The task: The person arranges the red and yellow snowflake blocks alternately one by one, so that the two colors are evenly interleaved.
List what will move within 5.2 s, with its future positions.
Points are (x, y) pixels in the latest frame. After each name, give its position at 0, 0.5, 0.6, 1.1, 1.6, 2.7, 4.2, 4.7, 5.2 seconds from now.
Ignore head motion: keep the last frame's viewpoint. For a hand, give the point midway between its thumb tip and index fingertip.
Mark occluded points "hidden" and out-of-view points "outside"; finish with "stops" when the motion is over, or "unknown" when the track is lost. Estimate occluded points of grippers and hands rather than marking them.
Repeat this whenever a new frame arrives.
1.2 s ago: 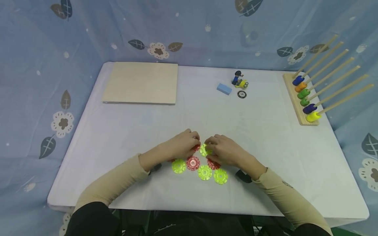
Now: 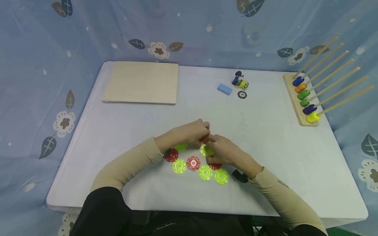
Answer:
red snowflake block: (204, 139) (180, 122) (176, 119) (169, 117) stops
yellow snowflake block: (206, 150) (206, 150) (206, 150) (205, 151) (206, 128) (176, 116) stops
red snowflake block: (223, 153) (223, 153) (223, 153) (223, 153) (223, 153) (223, 153) (221, 154) (213, 134) (191, 119)
left hand: (204, 143) (180, 125) (176, 122) (169, 118) stops
right hand: (209, 154) (208, 155) (208, 154) (206, 154) (203, 127) (175, 115) (221, 158) (211, 137) (189, 119)

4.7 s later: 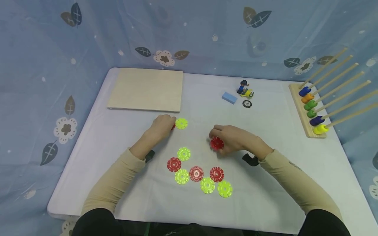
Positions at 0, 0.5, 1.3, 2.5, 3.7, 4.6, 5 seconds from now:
red snowflake block: (217, 143) (195, 127) stops
yellow snowflake block: (184, 153) (184, 153) (184, 153) (187, 156) (206, 127) stops
right hand: (215, 146) (193, 127) (192, 131) (185, 159) (204, 129) (201, 143) (193, 174)

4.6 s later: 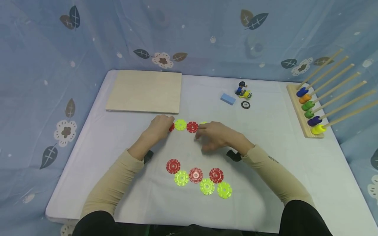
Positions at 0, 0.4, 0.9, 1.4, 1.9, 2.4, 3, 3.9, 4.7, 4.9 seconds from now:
red snowflake block: (196, 175) (196, 175) (195, 175) (200, 161) (219, 133) (217, 128) stops
yellow snowflake block: (207, 186) (207, 186) (207, 186) (207, 186) (207, 186) (207, 186) (207, 186) (207, 186) (206, 172) (213, 158)
right hand: (200, 144) (193, 175) (194, 179) (198, 164) (216, 135) (216, 129) (216, 131) (206, 184) (204, 177) (210, 163)

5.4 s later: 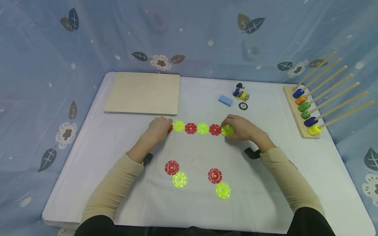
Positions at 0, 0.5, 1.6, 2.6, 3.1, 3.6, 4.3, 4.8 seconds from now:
red snowflake block: (214, 176) (214, 176) (214, 176) (215, 166) (217, 160) (236, 135) (238, 130) (239, 130)
right hand: (225, 133) (225, 131) (213, 166) (213, 172) (216, 164) (234, 139) (237, 134) (227, 137)

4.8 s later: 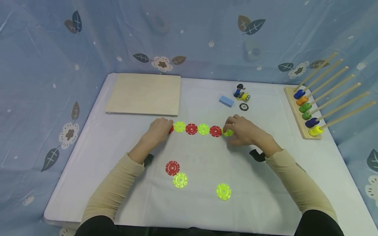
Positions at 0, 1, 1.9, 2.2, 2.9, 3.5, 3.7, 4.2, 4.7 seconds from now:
yellow snowflake block: (180, 180) (180, 180) (185, 177) (185, 177) (202, 167) (218, 151) (233, 141) (253, 132) (251, 132)
right hand: (228, 137) (184, 189) (188, 181) (186, 180) (201, 170) (217, 154) (232, 144) (253, 134) (251, 134)

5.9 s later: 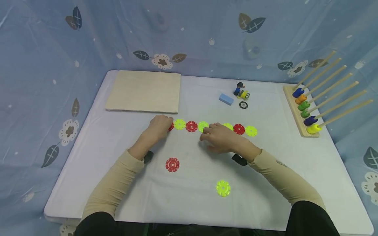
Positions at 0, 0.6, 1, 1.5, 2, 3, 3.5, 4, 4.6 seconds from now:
red snowflake block: (172, 165) (172, 167) (176, 168) (192, 158) (223, 143) (262, 131) stops
right hand: (205, 146) (173, 172) (176, 169) (191, 161) (221, 147) (261, 133) (259, 132) (239, 149) (222, 189)

